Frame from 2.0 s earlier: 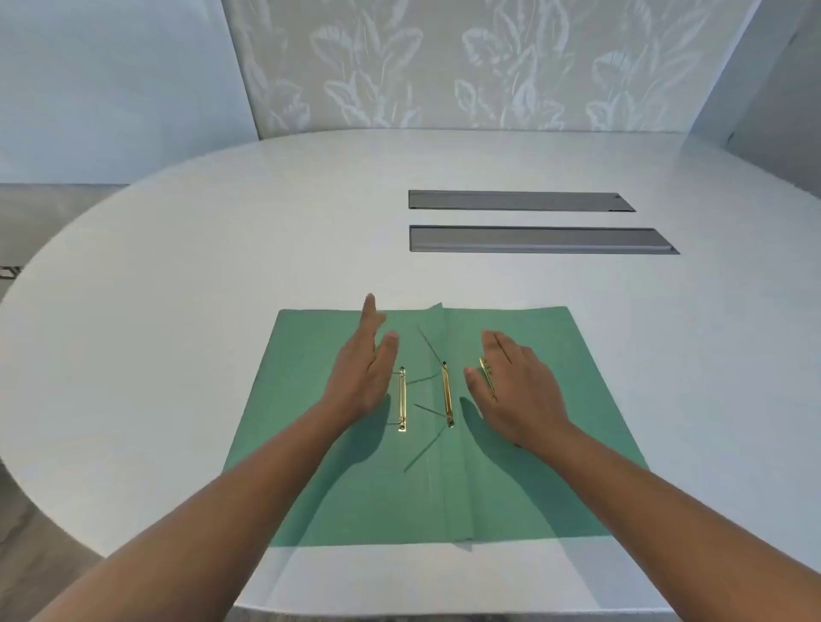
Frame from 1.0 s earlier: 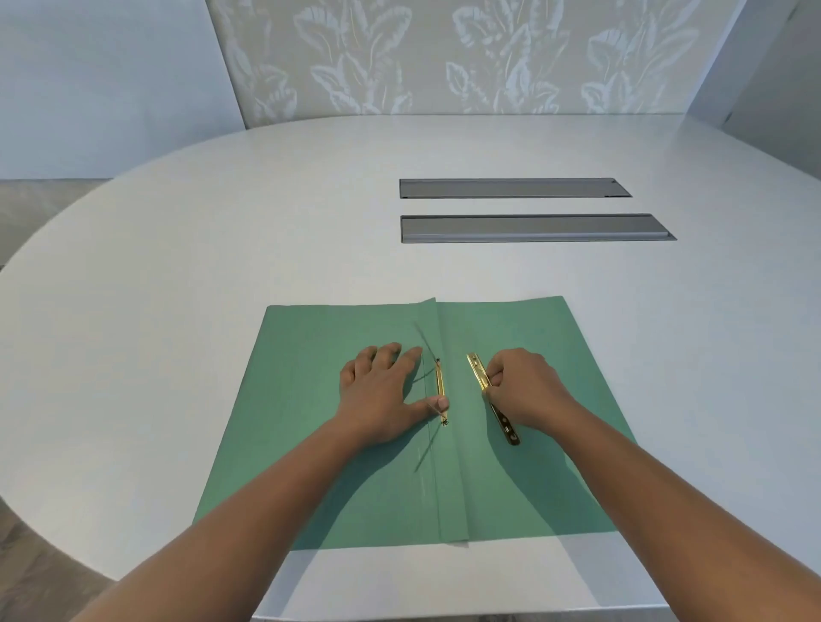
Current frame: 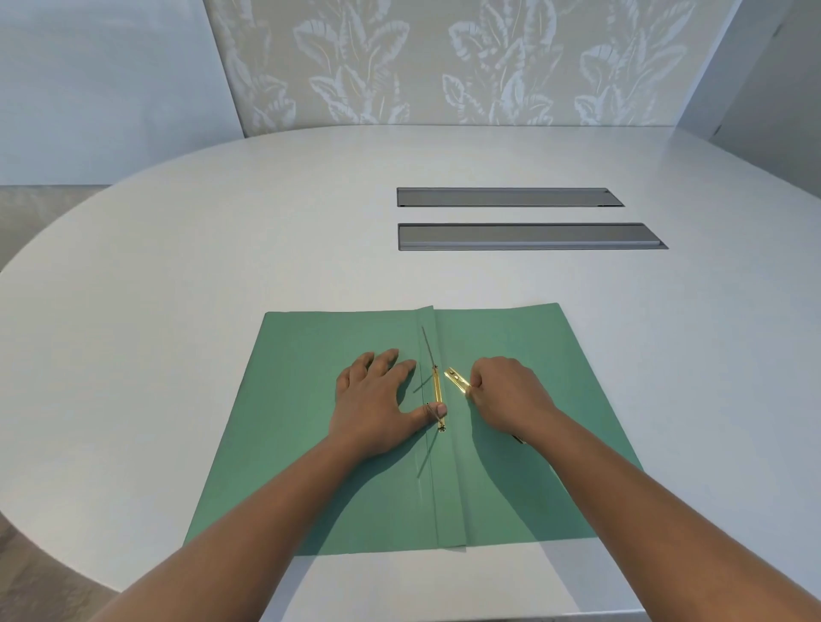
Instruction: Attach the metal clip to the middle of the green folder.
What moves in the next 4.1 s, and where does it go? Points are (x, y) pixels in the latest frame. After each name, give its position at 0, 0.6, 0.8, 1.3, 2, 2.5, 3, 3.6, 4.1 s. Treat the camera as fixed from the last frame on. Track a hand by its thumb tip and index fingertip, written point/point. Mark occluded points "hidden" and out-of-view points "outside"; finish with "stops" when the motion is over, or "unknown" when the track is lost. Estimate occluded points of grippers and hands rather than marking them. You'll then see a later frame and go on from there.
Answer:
gold metal clip bar: (476, 398) (484, 405) (483, 406) (481, 408) (479, 410) (469, 391) (450, 366) (446, 367) (444, 396)
left hand: (444, 404)/(411, 359) (443, 404)/(411, 359) (444, 404)/(410, 360) (443, 405)/(411, 359) (443, 404)/(411, 360) (445, 406)/(410, 356) (447, 410)/(428, 333) (443, 407)/(438, 347) (441, 409)/(424, 360)
right hand: (477, 384)/(480, 391) (452, 363)/(454, 373) (458, 364)/(464, 379) (456, 371)/(464, 385) (443, 376)/(441, 373) (443, 351)/(444, 343) (446, 338)/(440, 321) (439, 340)/(432, 322) (436, 364)/(435, 348)

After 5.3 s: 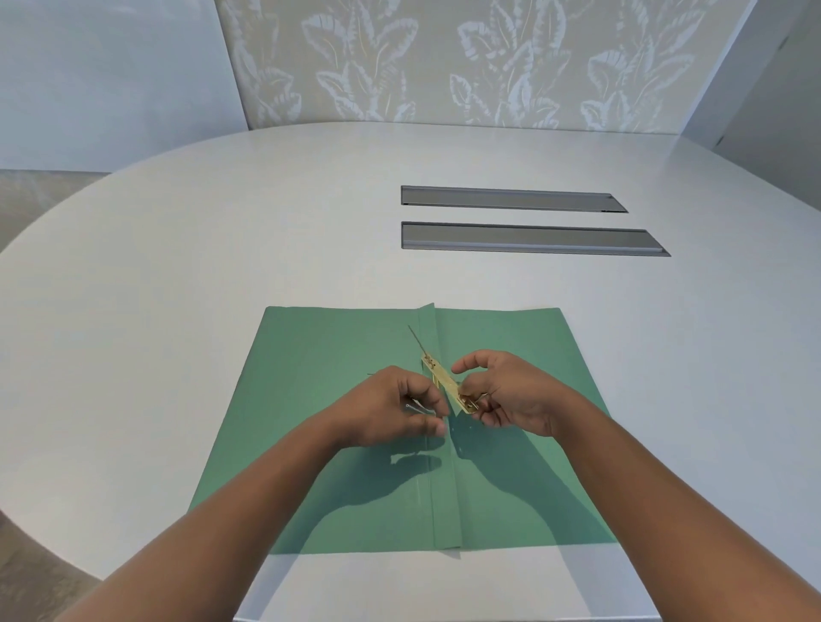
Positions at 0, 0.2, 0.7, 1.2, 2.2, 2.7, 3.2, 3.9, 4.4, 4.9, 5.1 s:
gold metal clip bar: (445, 385) (451, 379) (459, 376) (458, 369) (451, 373) (441, 391) (440, 395) (444, 401) stops
left hand: (446, 431)/(446, 416) (455, 412)/(452, 397) (457, 416)/(455, 406) (437, 388)/(459, 385) (465, 400)/(452, 393) (438, 418)/(440, 373) (437, 410)/(446, 368) (445, 405)/(444, 381) (447, 399)/(445, 385) (450, 398)/(440, 387) (451, 399)/(439, 387)
right hand: (461, 392)/(452, 374) (469, 387)/(459, 374) (473, 380)/(473, 374) (475, 370)/(479, 362) (467, 381)/(470, 372) (449, 422)/(453, 403) (443, 406)/(453, 403) (447, 403)/(457, 396) (451, 397)/(456, 390) (443, 358)/(440, 362) (447, 354)/(447, 349)

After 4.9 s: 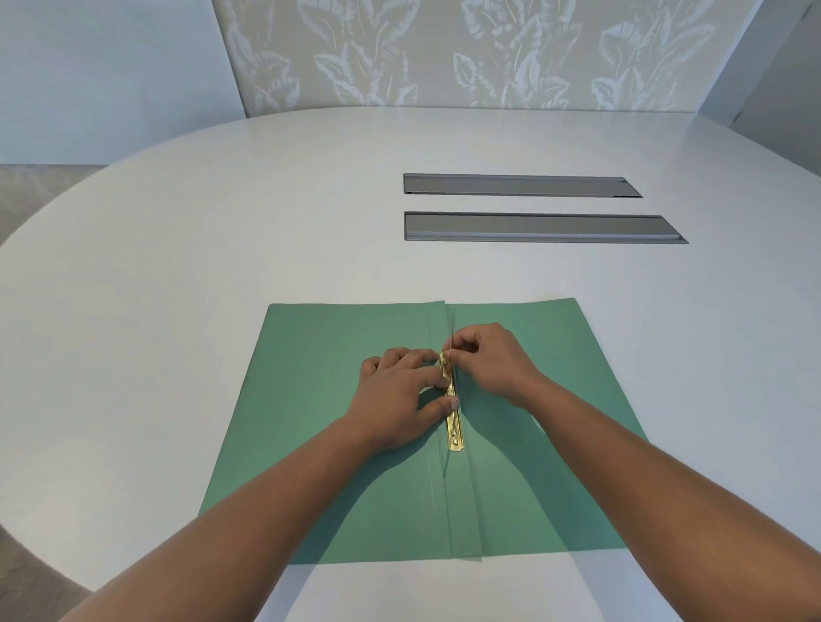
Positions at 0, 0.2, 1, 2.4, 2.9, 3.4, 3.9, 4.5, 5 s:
right hand: (448, 356)/(445, 360) (453, 352)/(453, 347) (449, 348)/(444, 347) (446, 353)/(452, 332) (441, 353)/(448, 326) (438, 376)/(455, 385) (478, 443)/(476, 437) (477, 445)/(473, 469) (482, 447)/(463, 459)

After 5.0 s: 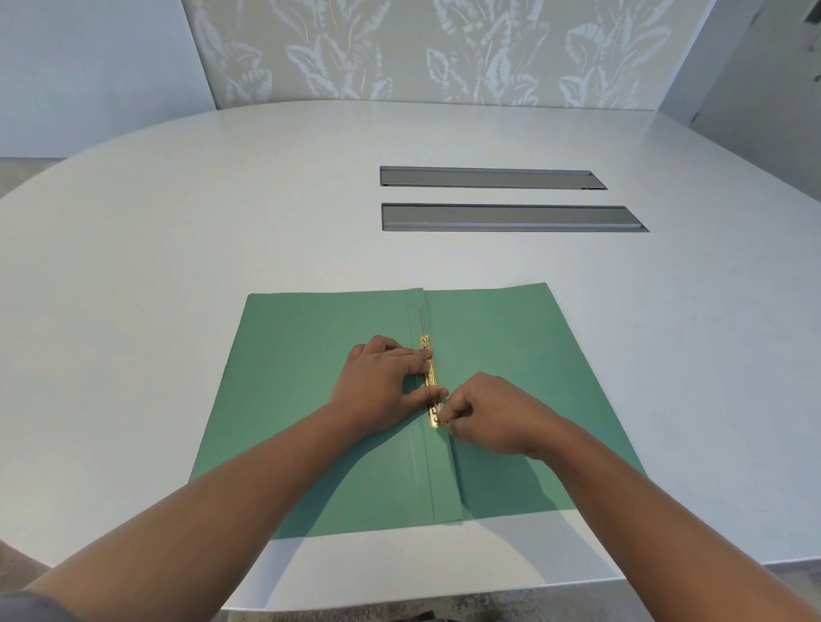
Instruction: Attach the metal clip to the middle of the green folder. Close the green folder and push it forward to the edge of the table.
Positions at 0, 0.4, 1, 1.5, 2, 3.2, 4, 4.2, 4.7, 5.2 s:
green folder: (417, 399) (417, 399) (417, 399) (417, 399) (417, 399) (417, 397) (404, 378) (405, 370) (442, 365) (512, 367)
gold metal clip bar: (431, 381) (431, 382) (431, 380) (431, 380) (431, 381) (430, 382) (421, 366) (421, 365) (430, 395) hidden
left hand: (444, 390)/(430, 368) (443, 389)/(429, 368) (444, 389)/(431, 370) (446, 391)/(430, 370) (446, 391)/(431, 371) (337, 347)/(301, 318) (262, 293)/(244, 285) (273, 249)/(280, 231) (402, 199)/(416, 231) (455, 377)/(444, 341)
right hand: (461, 421)/(443, 433) (461, 421)/(430, 415) (439, 431)/(435, 440) (454, 448)/(434, 425) (471, 451)/(452, 453) (430, 420)/(443, 415) (418, 400)/(430, 393) (418, 397)/(420, 387) (460, 340)/(452, 345) (576, 338)/(568, 339)

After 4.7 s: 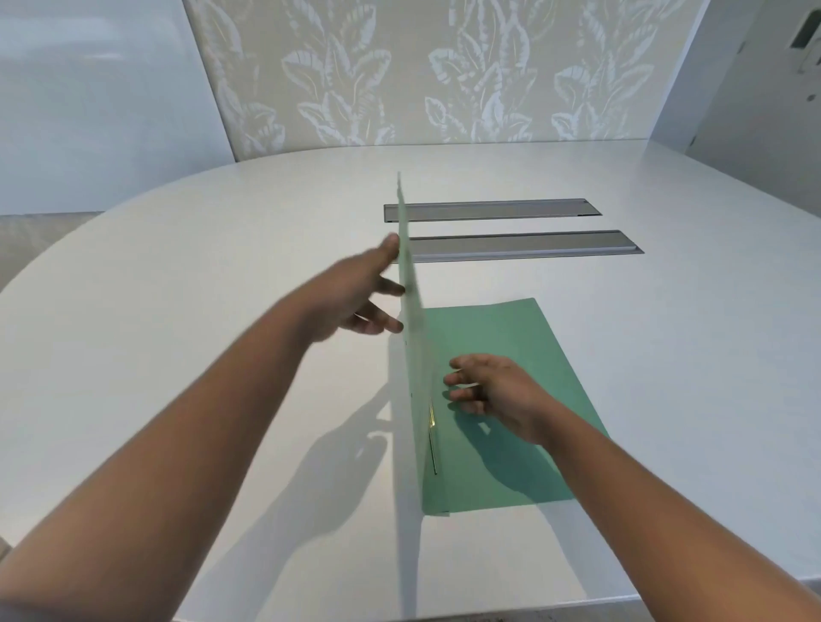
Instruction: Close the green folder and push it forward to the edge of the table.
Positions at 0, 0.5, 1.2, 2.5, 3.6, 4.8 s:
green folder: (439, 385) (510, 386) (492, 400) (366, 244) (335, 244) (334, 244)
left hand: (395, 235)/(411, 263) (456, 398)/(445, 365) (432, 370)/(420, 355) (315, 287)/(313, 262) (275, 270)/(283, 273) (272, 271)/(281, 271)
right hand: (458, 362)/(452, 368) (570, 356)/(563, 358) (534, 400)/(546, 369) (429, 291)/(425, 269) (373, 276)/(377, 271) (371, 265)/(374, 262)

